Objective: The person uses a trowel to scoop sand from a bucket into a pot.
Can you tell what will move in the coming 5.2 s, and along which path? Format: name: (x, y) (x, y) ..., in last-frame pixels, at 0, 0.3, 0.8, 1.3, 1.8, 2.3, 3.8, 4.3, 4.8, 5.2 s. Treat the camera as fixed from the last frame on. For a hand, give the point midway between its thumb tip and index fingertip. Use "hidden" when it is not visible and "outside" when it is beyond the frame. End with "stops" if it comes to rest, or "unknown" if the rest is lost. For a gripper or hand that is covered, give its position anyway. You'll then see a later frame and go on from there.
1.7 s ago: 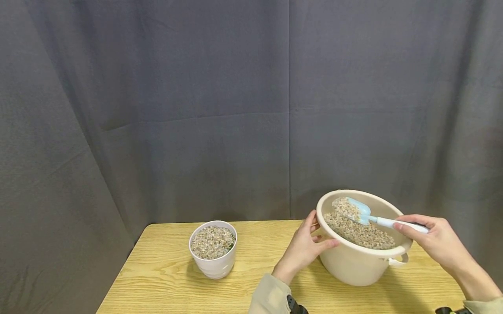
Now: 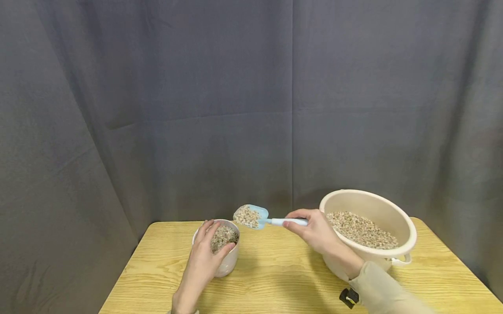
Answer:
light blue trowel: (266, 221) (248, 229) (235, 232) (231, 232) (230, 232) (229, 230) (236, 220) (236, 220) (236, 217) (238, 216)
left hand: (229, 228) (211, 229) (206, 234) (207, 239) stops
right hand: (283, 219) (264, 226) (251, 228) (247, 228) (244, 228) (244, 226) (250, 218) stops

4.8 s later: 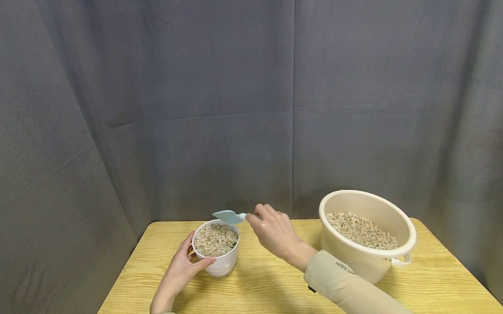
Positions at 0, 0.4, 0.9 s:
light blue trowel: (237, 217) (238, 216) (265, 199)
right hand: (253, 215) (254, 217) (278, 202)

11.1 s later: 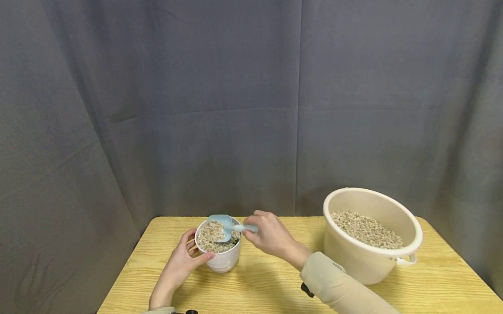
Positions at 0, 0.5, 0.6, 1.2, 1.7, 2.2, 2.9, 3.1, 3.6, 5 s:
light blue trowel: (231, 228) (231, 227) (230, 227) (229, 228) (232, 224) (235, 219) (235, 216) (236, 214) (239, 216) (261, 203)
right hand: (245, 225) (246, 223) (245, 223) (243, 223) (246, 219) (250, 216) (249, 214) (251, 214) (255, 217) (278, 207)

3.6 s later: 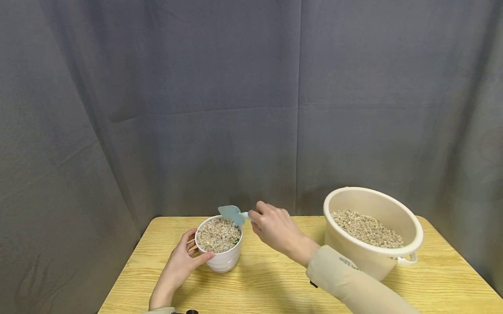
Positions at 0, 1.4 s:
light blue trowel: (239, 215) (261, 203)
right hand: (255, 216) (278, 206)

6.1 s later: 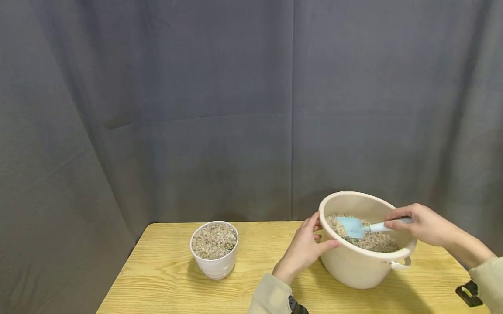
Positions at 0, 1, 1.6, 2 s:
light blue trowel: (365, 228) (373, 220) (368, 215) (351, 204)
left hand: (327, 221) (327, 220) (326, 221) (314, 221)
right hand: (378, 221) (392, 218) (387, 214) (371, 204)

